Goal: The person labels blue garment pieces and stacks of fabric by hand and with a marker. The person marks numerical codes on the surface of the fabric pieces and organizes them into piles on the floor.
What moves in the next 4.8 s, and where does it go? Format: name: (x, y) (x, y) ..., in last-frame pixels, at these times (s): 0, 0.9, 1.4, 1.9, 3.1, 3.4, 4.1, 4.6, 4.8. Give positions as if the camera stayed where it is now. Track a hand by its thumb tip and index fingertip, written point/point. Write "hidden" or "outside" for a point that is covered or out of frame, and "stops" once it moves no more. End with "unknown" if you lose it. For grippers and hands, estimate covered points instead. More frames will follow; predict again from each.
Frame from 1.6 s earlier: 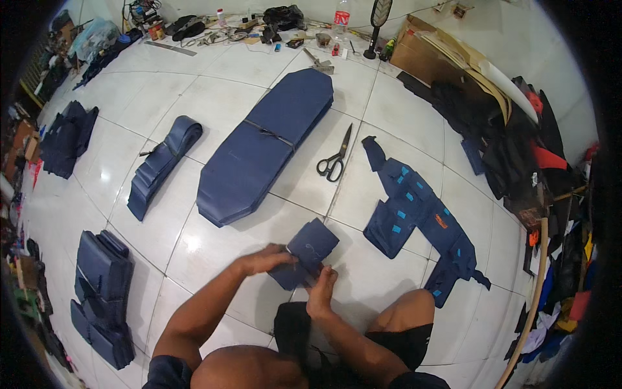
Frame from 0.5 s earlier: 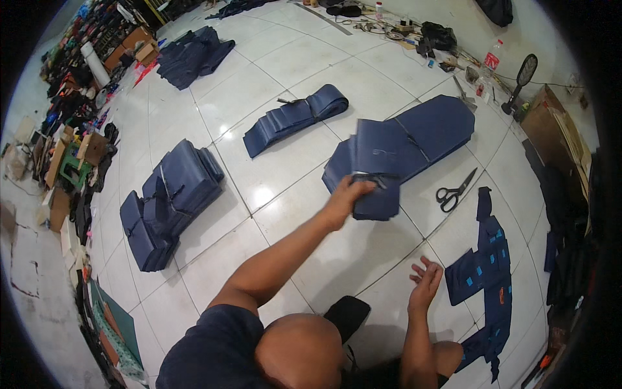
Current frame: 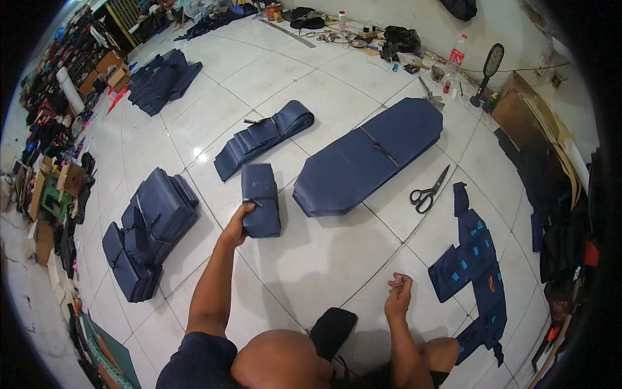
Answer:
thick folded blue fabric bundle, tied: (260, 200) (265, 216) stops
long narrow bundle of blue fabric strips: (262, 138) (255, 139) (258, 144) (257, 105) (346, 285) (344, 286) (339, 282) stops
left hand: (252, 203)/(259, 205) (245, 136)/(244, 140) (251, 141)/(245, 147) (213, 112)/(208, 78) (330, 288)/(326, 267) (334, 289)/(328, 268) (366, 298)/(362, 258) stops
right hand: (398, 279)/(397, 276) (352, 270)/(360, 265) (350, 268)/(358, 262) (359, 261)/(367, 256) (396, 280)/(399, 278) (386, 279)/(389, 277) (378, 283)/(381, 280) (383, 284)/(385, 281) (385, 281)/(387, 278)

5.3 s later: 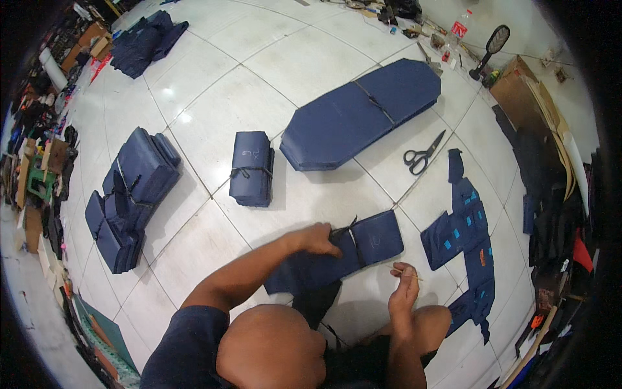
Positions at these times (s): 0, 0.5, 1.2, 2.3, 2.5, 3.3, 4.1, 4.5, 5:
long narrow bundle of blue fabric strips: (335, 254) (337, 259) (197, 106) (253, 109) stops
left hand: (338, 253)/(325, 234) (338, 270)/(335, 248) (189, 109)/(185, 91) (220, 118)/(215, 116) (178, 181)/(178, 182) (111, 205)/(100, 217) (212, 178)/(205, 172) stops
right hand: (408, 268)/(397, 266) (409, 264)/(396, 263) (367, 240)/(370, 232) (370, 247)/(374, 237) (372, 245)/(375, 236) (378, 246)/(380, 236) (261, 97)/(264, 96) (253, 102)/(257, 102) (255, 100)/(259, 100)

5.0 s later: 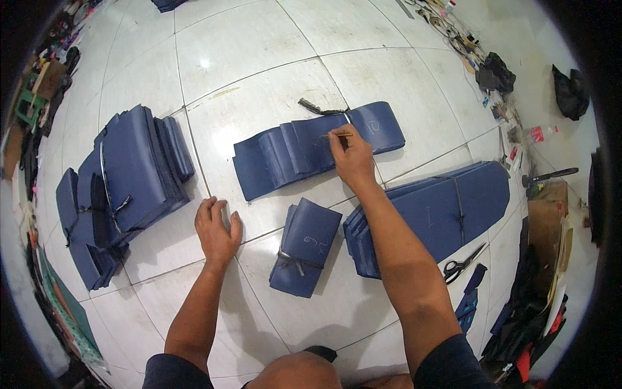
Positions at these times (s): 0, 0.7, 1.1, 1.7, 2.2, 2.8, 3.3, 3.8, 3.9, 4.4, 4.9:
small rectangular blue fabric bundle, tied: (92, 209) (92, 209) (92, 209) (92, 209) (92, 209) (92, 209) (120, 207) (356, 300) (378, 313) (382, 318) (379, 323)
left hand: (233, 217)/(222, 202) (228, 219)/(219, 209) (81, 200)/(69, 198) (215, 247)/(199, 236) (214, 253)/(196, 240) (169, 235)/(146, 228) (105, 190)/(104, 187) (335, 324)/(353, 286) (360, 329)/(382, 301) (364, 330)/(389, 309) (364, 337)/(386, 317)
right hand: (333, 135)/(336, 136) (426, 279)/(411, 269) (420, 317)/(410, 309) (371, 160)/(366, 155) (332, 130)/(333, 130) (415, 255)/(410, 249) (417, 359)/(421, 355) (393, 362)/(395, 357) (398, 359)/(399, 354) (405, 356)/(407, 349) (406, 342)/(406, 338)

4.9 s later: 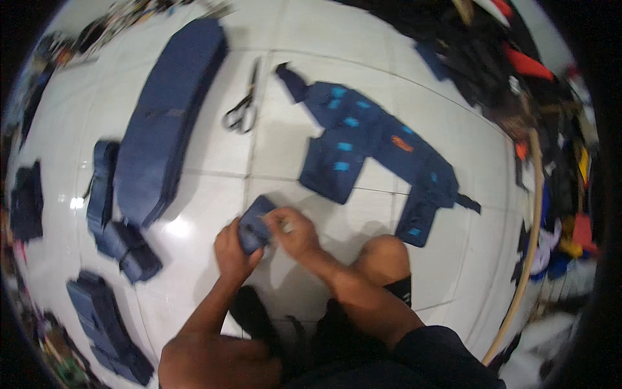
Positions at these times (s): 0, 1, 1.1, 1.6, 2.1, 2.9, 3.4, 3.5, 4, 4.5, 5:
small rectangular blue fabric bundle, tied: (257, 225) (262, 223) (257, 225) (257, 228) (251, 233) (255, 236) (256, 235) (255, 235) (257, 235) (257, 237) (168, 246)
left hand: (259, 248)/(239, 218) (267, 247)/(241, 217) (260, 245)/(230, 217) (257, 248)/(240, 243) (248, 257)/(226, 241) (246, 253)/(241, 249) (247, 253)/(241, 249) (247, 253)/(240, 249) (246, 253)/(241, 248) (246, 254)/(239, 247) (171, 273)/(171, 259)
right hand: (271, 218)/(273, 213) (273, 226)/(273, 220) (278, 220)/(278, 214) (282, 213)/(285, 200) (284, 229)/(286, 214) (267, 235)/(264, 228) (269, 236)/(267, 232) (269, 235)/(267, 231) (284, 223)/(285, 218) (318, 219)/(319, 216) (325, 229)/(327, 226)

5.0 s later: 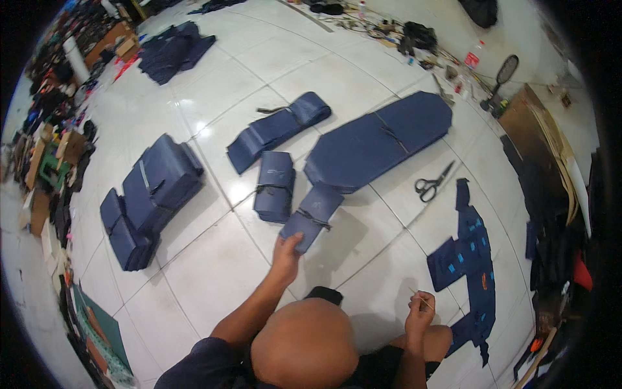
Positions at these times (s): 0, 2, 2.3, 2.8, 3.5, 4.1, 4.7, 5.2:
large square blue fabric bundle with silver tie: (161, 177) (179, 214) (201, 249) (345, 316) (412, 361) (388, 353) (307, 304) (284, 288)
left hand: (301, 235)/(301, 226) (158, 239)/(170, 233) (168, 272)/(179, 267) (329, 368)/(324, 347) (406, 375)/(402, 353) (413, 337)/(405, 315) (340, 298)/(329, 285) (317, 306)/(306, 299)
right hand: (417, 296)/(418, 295) (409, 296)/(411, 295) (400, 297)/(401, 296) (380, 289)/(382, 287) (439, 284)/(436, 281) (417, 287)/(416, 283) (451, 290)/(449, 285) (462, 329)/(465, 326)

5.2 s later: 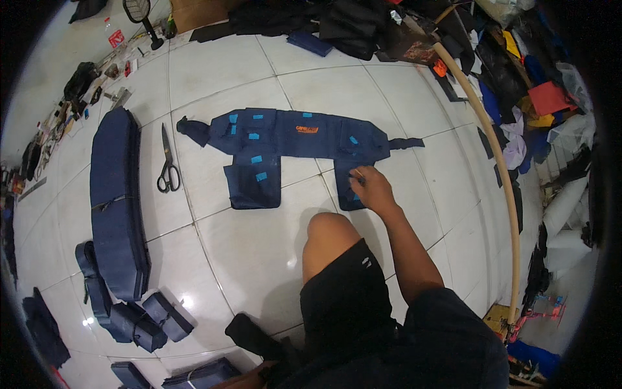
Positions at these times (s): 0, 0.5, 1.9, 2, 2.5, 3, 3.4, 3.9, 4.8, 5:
large square blue fabric bundle with silver tie: (200, 375) (199, 381) (223, 380) stops
left hand: (237, 344)/(236, 341) (230, 354)/(231, 352) outside stops
right hand: (347, 179)/(349, 171) (266, 221)/(253, 204) (202, 380)/(202, 378) (208, 388)/(207, 385) (215, 384)/(209, 384) (214, 385)/(209, 384) (215, 384)/(210, 383) (225, 385)/(220, 384) (219, 384)/(214, 383) (218, 383)/(214, 383)

